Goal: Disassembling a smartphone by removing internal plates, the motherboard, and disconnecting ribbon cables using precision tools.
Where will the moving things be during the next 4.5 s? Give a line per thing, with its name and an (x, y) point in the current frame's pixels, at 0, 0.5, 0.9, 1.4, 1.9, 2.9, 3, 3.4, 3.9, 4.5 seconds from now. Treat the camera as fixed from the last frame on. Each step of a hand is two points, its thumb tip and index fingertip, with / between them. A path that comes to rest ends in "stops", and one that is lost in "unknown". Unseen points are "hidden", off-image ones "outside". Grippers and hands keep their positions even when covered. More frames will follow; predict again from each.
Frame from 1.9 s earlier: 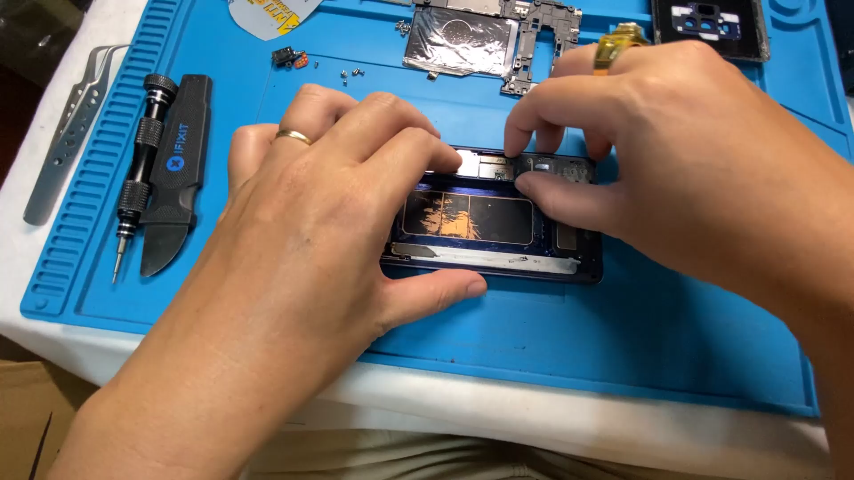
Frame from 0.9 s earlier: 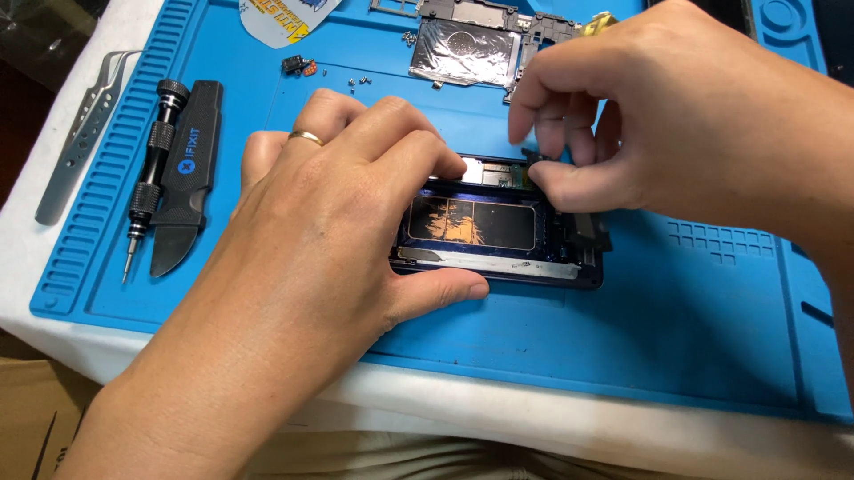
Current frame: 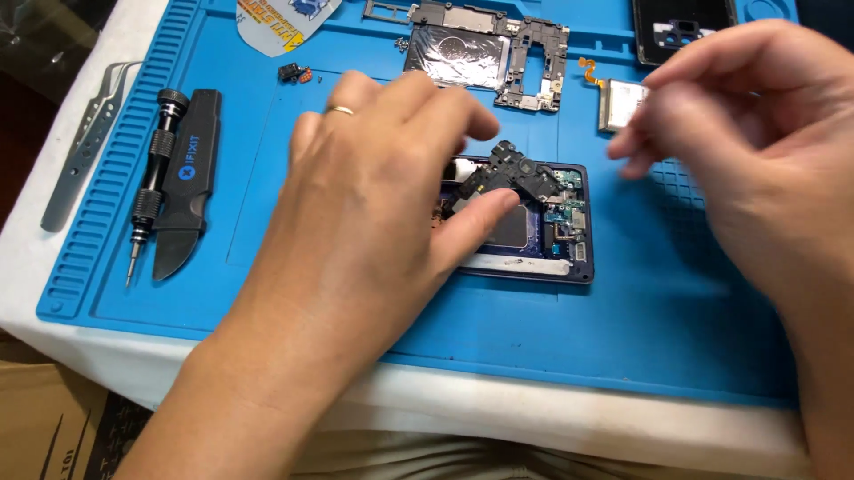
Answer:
black plastic speaker plate: (507, 177) (510, 165) (477, 75) (662, 98) (643, 108) (513, 42) stops
left hand: (511, 210)/(484, 146) (501, 190)/(474, 168) (504, 92)/(487, 43) (574, 120)/(557, 80) (392, 133)/(416, 122) (354, 154)/(372, 143) (367, 156)/(384, 140) (449, 199)/(434, 161) (429, 281)/(352, 108) (417, 296)/(333, 96)
right hand: (651, 90)/(652, 82) outside/(779, 54) (553, 189)/(580, 107) (674, 136)/(694, 94) (673, 132)/(682, 99) (566, 173)/(562, 132) (564, 207)/(562, 161) (531, 176)/(525, 158) (516, 174)/(527, 148) (524, 156)/(559, 180)

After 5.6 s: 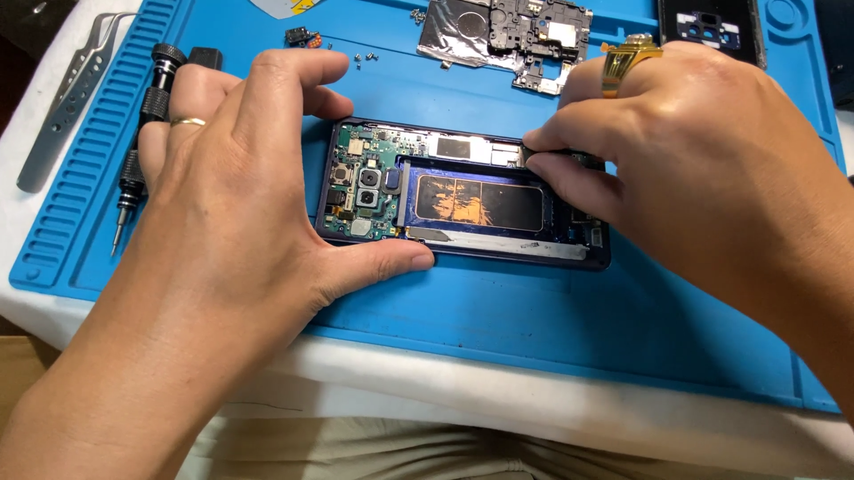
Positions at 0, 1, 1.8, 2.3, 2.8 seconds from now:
left hand: (425, 276)/(333, 74) (427, 274)/(333, 93) (85, 69)/(62, 39) outside/(24, 13) outside
right hand: (539, 158)/(544, 152) (531, 151)/(552, 152) (549, 125)/(541, 116) (538, 140)/(534, 144) (540, 129)/(542, 137)

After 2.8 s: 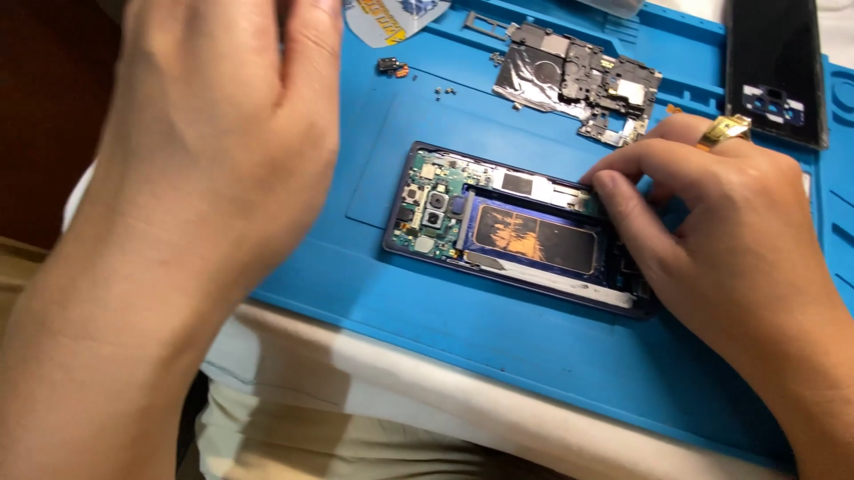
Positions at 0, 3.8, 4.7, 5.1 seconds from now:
opened blue smartphone: (520, 231) (520, 231) (524, 222) (571, 166)
curved metal tweezers: hidden (362, 152) (407, 112) (404, 108)
left hand: outside/(294, 6) (294, 149)/(269, 138) (442, 130)/(425, 144) (446, 49)/(465, 82)
right hand: (603, 178)/(602, 185) (522, 290)/(551, 195) (531, 304)/(550, 175) (570, 282)/(660, 114)

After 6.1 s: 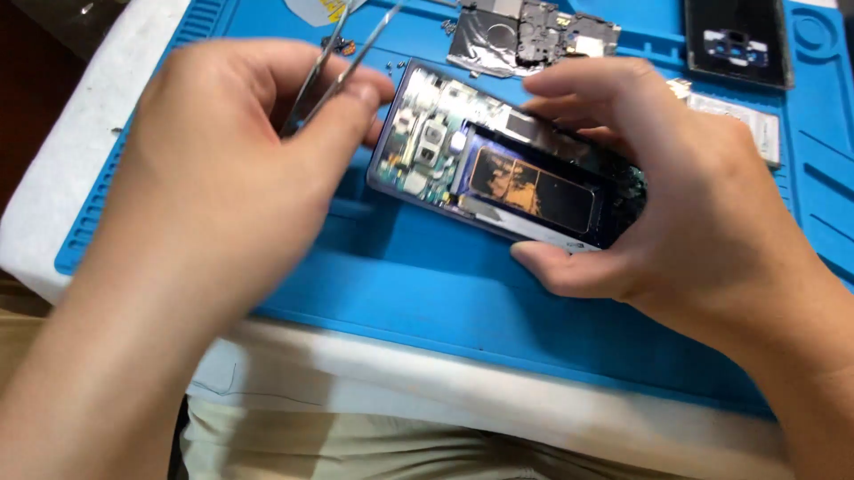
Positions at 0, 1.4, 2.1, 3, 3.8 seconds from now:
opened blue smartphone: (507, 163) (501, 184) stops
curved metal tweezers: (327, 77) (344, 237) (363, 243) (344, 247) (365, 197)
left hand: (375, 85)/(379, 136) (377, 237)/(353, 239) (386, 244)/(360, 246) (389, 242)/(354, 212) (353, 210)/(366, 217)
right hand: (528, 260)/(542, 91) (519, 260)/(517, 148) (519, 261)/(517, 151) (517, 255)/(502, 176) (516, 261)/(506, 176)

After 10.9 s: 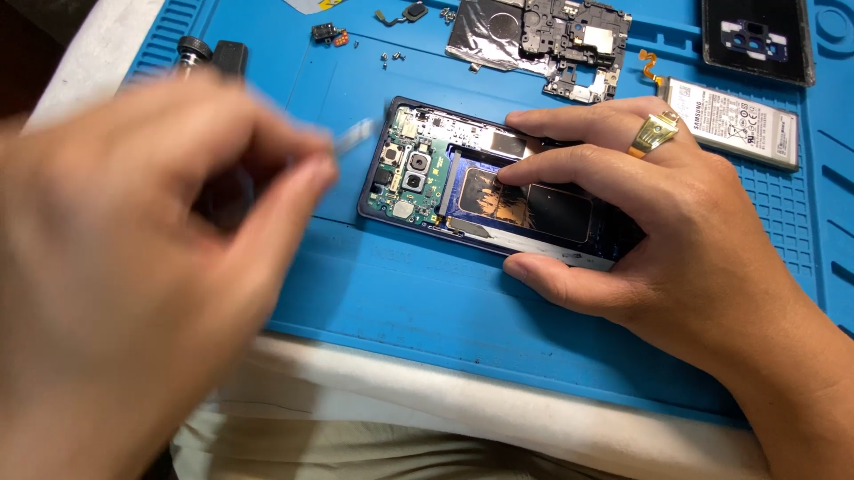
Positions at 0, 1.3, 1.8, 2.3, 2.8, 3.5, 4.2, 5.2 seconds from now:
curved metal tweezers: hidden (294, 229) (303, 247) (325, 250) (337, 247) (323, 244) (349, 229) (311, 49)
small black camera module with connector: (383, 175) (383, 175) (383, 175) (383, 175) (383, 175) (383, 175) (378, 186) (370, 52)

